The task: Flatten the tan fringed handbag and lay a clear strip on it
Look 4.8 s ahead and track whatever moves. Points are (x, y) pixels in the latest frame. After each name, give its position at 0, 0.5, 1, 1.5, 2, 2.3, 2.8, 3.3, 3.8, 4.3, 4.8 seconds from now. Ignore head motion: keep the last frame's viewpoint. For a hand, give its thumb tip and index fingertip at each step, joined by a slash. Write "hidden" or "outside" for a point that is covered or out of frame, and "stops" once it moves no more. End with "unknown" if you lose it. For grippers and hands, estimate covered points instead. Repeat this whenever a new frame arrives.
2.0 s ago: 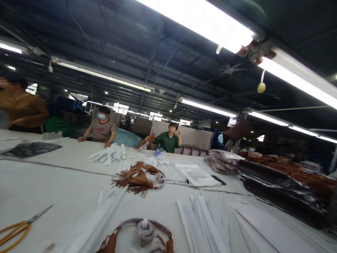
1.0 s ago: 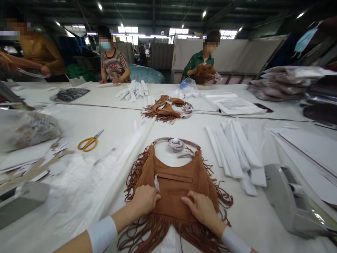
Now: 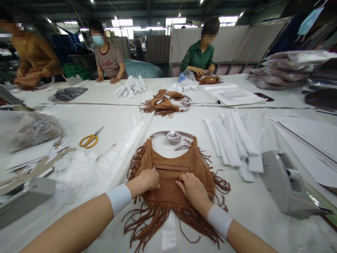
tan fringed handbag: (173, 179) (171, 177) (170, 177) (172, 173) (171, 174) (168, 170) stops
left hand: (158, 187)/(155, 183) (158, 184)/(150, 184) (160, 175)/(159, 179) (169, 202)/(177, 183) (168, 203)/(174, 181) (168, 194)/(173, 175) (164, 196)/(175, 186) (169, 205)/(175, 186) (158, 209)/(174, 188) (154, 213)/(173, 189) (164, 207)/(174, 188)
right hand: (178, 182)/(181, 183) (168, 180)/(175, 181) (168, 181)/(174, 182) (174, 178)/(173, 180) (174, 181)/(173, 180) (172, 175)/(171, 175) (178, 183)/(174, 181) (178, 204)/(172, 187) (198, 197)/(181, 190) (187, 218)/(170, 210) (174, 213)/(167, 207)

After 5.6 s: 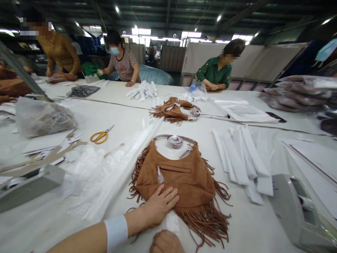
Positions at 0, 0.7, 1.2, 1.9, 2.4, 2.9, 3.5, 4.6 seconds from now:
tan fringed handbag: (175, 179) (173, 176) (172, 173) (172, 174) (173, 175) stops
clear plastic strip: (172, 222) (175, 144) (175, 146) (176, 138) (172, 174) (174, 175) (173, 175) (175, 178)
left hand: (169, 212)/(179, 198) (173, 204)/(179, 195) (174, 197)/(178, 194) (172, 204)/(179, 194) (170, 208)/(178, 197) (167, 206)/(174, 195) (168, 204)/(178, 191) (170, 201)/(177, 196)
right hand: (154, 242)/(153, 246) (172, 149)/(173, 151) (174, 147)/(175, 149) (176, 138)/(178, 141) (179, 190)/(171, 189) (181, 193)/(173, 190) (175, 154)/(174, 151) unknown

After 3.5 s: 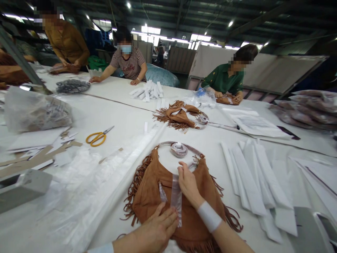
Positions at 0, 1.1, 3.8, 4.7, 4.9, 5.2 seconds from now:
clear plastic strip: (177, 197) (178, 198) (178, 207) (178, 199) (178, 197) (177, 194)
left hand: (169, 235)/(182, 219) (171, 229)/(180, 222) (170, 239)/(182, 228) (174, 217)/(179, 204) (178, 221)/(183, 212) (183, 249)/(184, 218)

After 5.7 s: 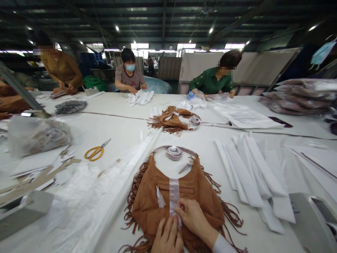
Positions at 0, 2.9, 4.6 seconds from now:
left hand: (183, 245)/(179, 228) (176, 244)/(181, 226) unknown
right hand: (178, 207)/(178, 212) (260, 243)/(257, 243) (173, 186)/(176, 181)

